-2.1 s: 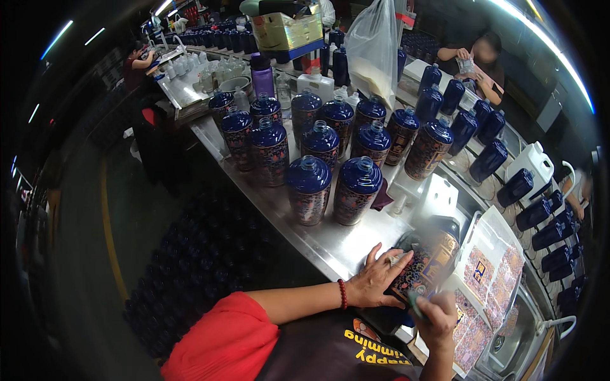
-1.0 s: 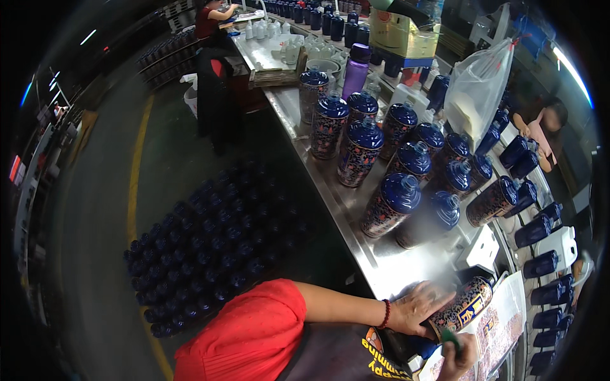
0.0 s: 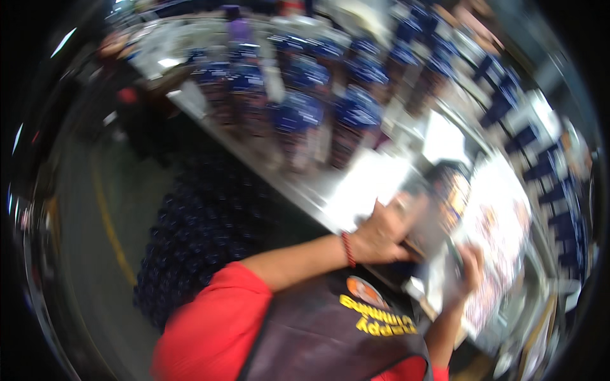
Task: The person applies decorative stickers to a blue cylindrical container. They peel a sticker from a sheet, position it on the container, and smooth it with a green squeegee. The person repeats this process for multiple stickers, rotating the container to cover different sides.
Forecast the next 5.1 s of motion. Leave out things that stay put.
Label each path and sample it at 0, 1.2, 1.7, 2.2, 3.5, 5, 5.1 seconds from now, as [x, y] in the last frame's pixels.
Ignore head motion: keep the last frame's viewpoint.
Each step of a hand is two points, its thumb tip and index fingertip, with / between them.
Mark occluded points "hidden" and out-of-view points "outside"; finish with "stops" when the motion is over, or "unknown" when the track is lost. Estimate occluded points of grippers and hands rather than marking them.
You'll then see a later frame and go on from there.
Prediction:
green squeegee: [457, 262] [408, 276] [434, 261] [446, 234] [464, 225] [444, 245] [442, 245]
left hand: [414, 258]/[419, 199] [392, 256]/[408, 199] [411, 280]/[423, 209] [438, 250]/[441, 182] [451, 221]/[465, 187] [399, 246]/[429, 237] [400, 249]/[427, 247]
right hand: [439, 261]/[446, 250] [412, 285]/[417, 275] [437, 254]/[438, 254] [450, 225]/[451, 222] [473, 218]/[472, 210] [453, 239]/[453, 230] [450, 239]/[451, 230]

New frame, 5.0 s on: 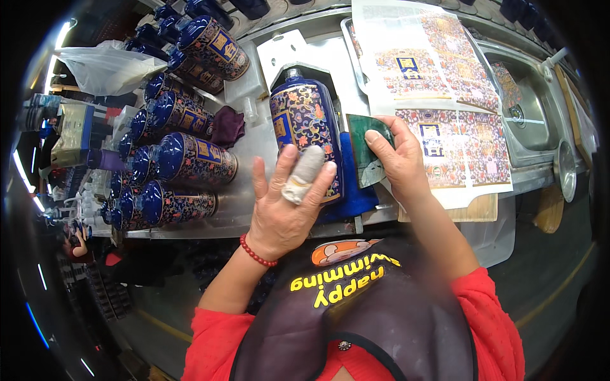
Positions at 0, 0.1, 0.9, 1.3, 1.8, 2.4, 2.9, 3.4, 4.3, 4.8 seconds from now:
blue ceramic bottle: [305, 138] [304, 138] [307, 139] [310, 138] [316, 136] [319, 137] [313, 138] stops
green squeegee: [368, 146] [367, 147] [361, 173] [331, 228] [319, 192] [309, 215] [361, 149] [360, 142] [354, 224] [349, 188]
left hand: [320, 196]/[329, 164] [321, 197]/[341, 172] [329, 199]/[284, 152] [325, 198]/[279, 150] [328, 197]/[280, 145] [332, 198]/[280, 147] [309, 194]/[283, 138] [291, 142]/[297, 112] [305, 187]/[280, 134] [305, 198]/[270, 139]
right hand: [368, 133]/[365, 121] [366, 135]/[364, 124] [358, 168]/[361, 148] [347, 233]/[336, 223] [346, 208]/[327, 197] [334, 205]/[312, 204] [355, 169]/[358, 151] [356, 155]/[359, 136] [366, 222]/[352, 211] [365, 198]/[350, 186]

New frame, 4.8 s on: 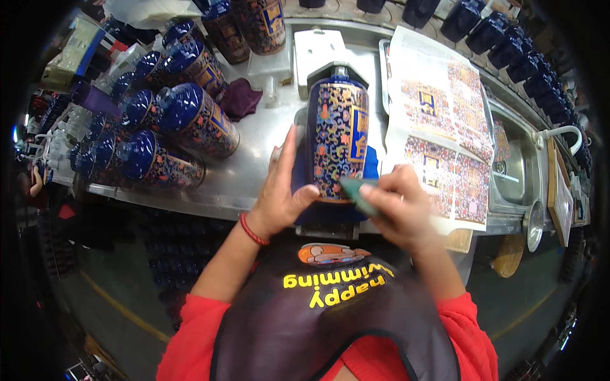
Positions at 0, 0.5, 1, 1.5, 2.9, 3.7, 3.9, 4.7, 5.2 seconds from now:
blue ceramic bottle: [337, 138] [338, 132] [340, 131] [340, 132] [333, 139] [333, 139] [331, 138] [331, 135] [319, 146]
green squeegee: [358, 194] [376, 185] [375, 186] [375, 187] [378, 84] [384, 123] [365, 145] [388, 162] [479, 78]
left hand: [322, 193]/[291, 125] [364, 204]/[322, 117] [354, 152]/[316, 87] [358, 156]/[323, 86] [334, 210]/[293, 144] [339, 213]/[307, 139] [339, 211]/[308, 138] [333, 206]/[344, 159] [318, 221]/[287, 158]
right hand: [368, 207]/[364, 193] [371, 186]/[375, 177] [369, 187]/[377, 178] [370, 185]/[376, 178] [358, 111]/[357, 94] [380, 117]/[382, 113] [371, 135]/[375, 127] [392, 160]/[398, 142] [471, 82]/[480, 75]

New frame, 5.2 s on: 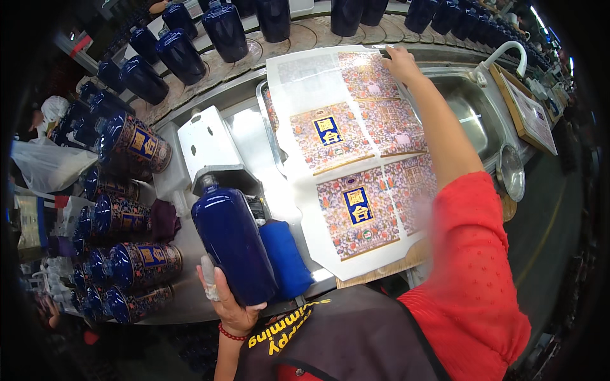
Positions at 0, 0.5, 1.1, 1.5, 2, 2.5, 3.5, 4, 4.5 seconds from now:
blue ceramic bottle: [234, 244] [230, 248] [228, 247] [226, 242] [227, 241] [241, 235] [208, 274] stops
floral decal sticker: [366, 75] [367, 75] [374, 62] [441, 106] [450, 121] [366, 174] [265, 349] [256, 327] [238, 286]
left hand: [266, 304]/[214, 267] [266, 307]/[209, 274] [261, 308]/[204, 271] [255, 307]/[198, 265] [258, 303]/[197, 263] [274, 280]/[210, 249] [256, 281]/[246, 265] [220, 267]/[214, 266] [214, 298]/[217, 294]
right hand: [378, 63]/[385, 49] [369, 59]/[381, 51] [389, 38]/[395, 38] [454, 103]/[458, 107] [462, 99]/[462, 93] [418, 67]/[429, 60] [326, 255]/[345, 246] [316, 242]/[341, 231] [302, 265]/[303, 267]

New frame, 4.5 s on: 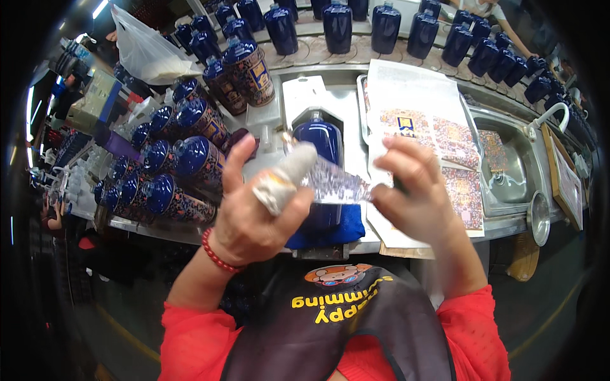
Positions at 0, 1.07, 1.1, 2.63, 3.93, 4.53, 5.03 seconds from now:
floral decal sticker: [331, 179] [321, 198] [322, 197] [323, 210] [320, 177] [317, 177] [324, 178]
left hand: [294, 192]/[302, 186] [299, 237]/[304, 235] [300, 237]/[304, 235] [272, 164]/[275, 157] [292, 131]/[291, 138] [315, 213]/[307, 153] [317, 230]/[285, 179]
right hand: [378, 192]/[382, 189] [335, 183]/[336, 178] [339, 182]/[341, 178] [366, 171]/[377, 169] [346, 133]/[354, 133] [332, 221]/[335, 170] [339, 201]/[346, 148]

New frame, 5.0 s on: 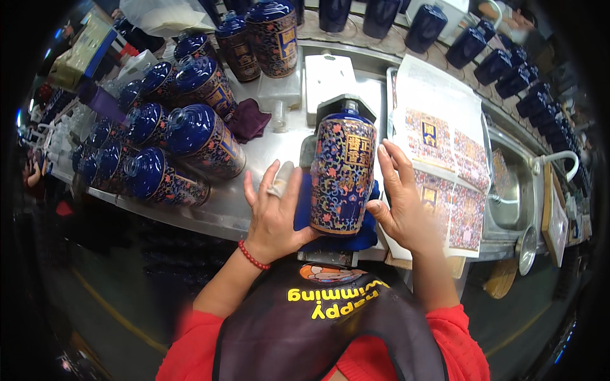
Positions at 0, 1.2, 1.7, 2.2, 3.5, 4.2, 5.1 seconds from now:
floral decal sticker: [343, 176] [357, 170] [359, 169] [357, 169] [356, 177] [350, 177] [350, 177]
left hand: [325, 230]/[300, 170] [357, 229]/[345, 174] unknown
right hand: [361, 207]/[378, 151] [356, 193]/[373, 136] [361, 194]/[378, 138] [364, 194]/[380, 139] [360, 214]/[382, 154] [364, 210]/[387, 151] [368, 214]/[393, 154]

